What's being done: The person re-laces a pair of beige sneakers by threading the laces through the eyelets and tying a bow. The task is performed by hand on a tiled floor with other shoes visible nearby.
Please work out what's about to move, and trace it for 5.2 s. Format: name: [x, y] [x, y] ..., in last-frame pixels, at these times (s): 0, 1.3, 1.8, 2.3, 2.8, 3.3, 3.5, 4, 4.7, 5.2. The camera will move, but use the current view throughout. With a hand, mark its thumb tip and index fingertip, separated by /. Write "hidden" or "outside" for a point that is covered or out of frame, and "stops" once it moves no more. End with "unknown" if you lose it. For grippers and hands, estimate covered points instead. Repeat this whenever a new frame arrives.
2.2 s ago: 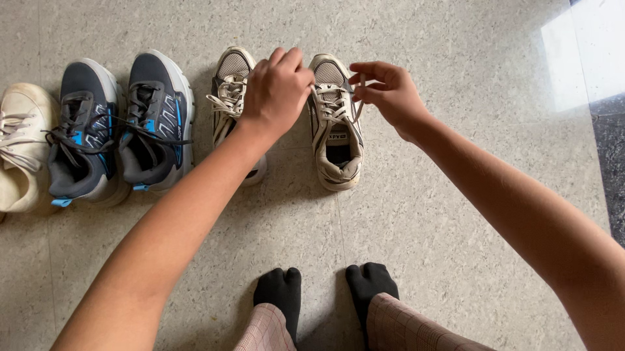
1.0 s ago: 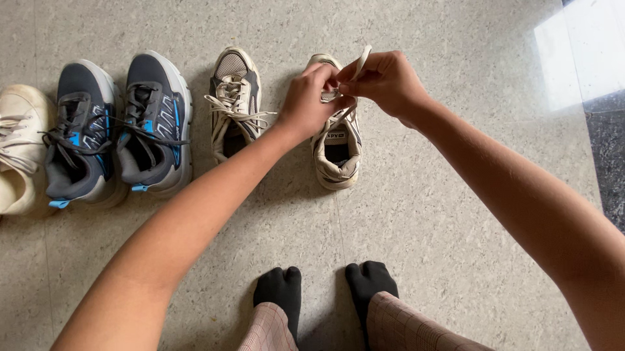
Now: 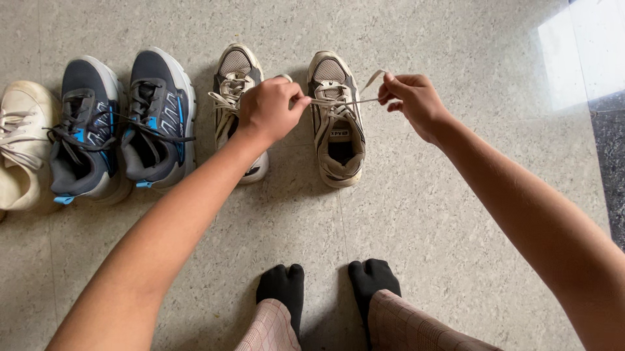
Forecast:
beige shoelace: [334, 103] [335, 119] [337, 109] stops
left hand: [307, 100]/[296, 104] [320, 117]/[314, 122] [329, 97]/[336, 110] [327, 89]/[330, 103] [331, 100]/[337, 106] [339, 113]/[341, 109] [338, 109]/[331, 105] [330, 105]/[332, 95] [339, 115]/[336, 115] [335, 111]/[336, 99]
right hand: [388, 74]/[380, 96] [361, 121]/[372, 130] [361, 92]/[346, 99] [351, 89]/[334, 89] [333, 112]/[326, 105] [330, 115]/[327, 119] [334, 110]/[327, 111] [340, 104]/[327, 107] [345, 97]/[337, 105] [338, 110]/[330, 108]

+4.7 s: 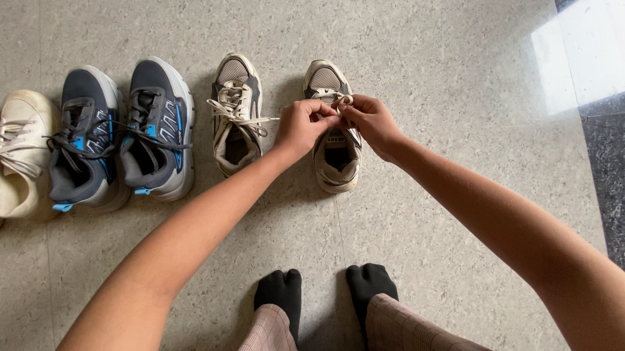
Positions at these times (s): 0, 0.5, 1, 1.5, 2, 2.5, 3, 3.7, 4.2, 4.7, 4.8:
beige sneaker with gray trim: [333, 127] [333, 127] [333, 127] [333, 127] [333, 127] [333, 127] [333, 127] [332, 126] [313, 120] [305, 117] [303, 117]
beige shoelace: [337, 110] [334, 112] [331, 118] [330, 120] [331, 117] [332, 117] [332, 119] [304, 112] stops
left hand: [337, 120]/[334, 120] [333, 116]/[333, 104] [330, 123]/[331, 114] [329, 112]/[329, 117] [328, 107]/[333, 114] [330, 114]/[333, 115] [306, 106]/[302, 109] [309, 142]/[310, 127] [302, 135]/[291, 119] [292, 137]/[281, 122] [290, 140]/[282, 122]
right hand: [342, 103]/[334, 110] [336, 115]/[327, 113] [338, 126]/[336, 120] [341, 129]/[334, 119] [339, 124]/[336, 114] [340, 126]/[334, 119] [354, 135]/[352, 130] [351, 151]/[352, 132] [329, 142]/[331, 124] [317, 140]/[325, 116] [318, 140]/[328, 118]

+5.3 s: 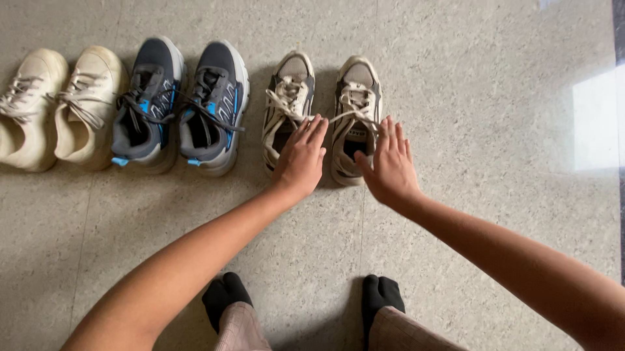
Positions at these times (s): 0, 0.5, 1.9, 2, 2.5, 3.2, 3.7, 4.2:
left hand: [324, 147]/[324, 115] [280, 178]/[272, 140] [242, 197]/[237, 162] [241, 200]/[237, 166] [249, 215]/[244, 180] [266, 223]/[263, 188] [265, 224]/[259, 189] [229, 219]/[225, 185]
right hand: [356, 153]/[387, 120] [295, 190]/[322, 145] [246, 205]/[276, 168] [243, 207]/[275, 169] [250, 219]/[284, 180] [274, 232]/[308, 193] [274, 230]/[308, 192] [239, 229]/[271, 187]

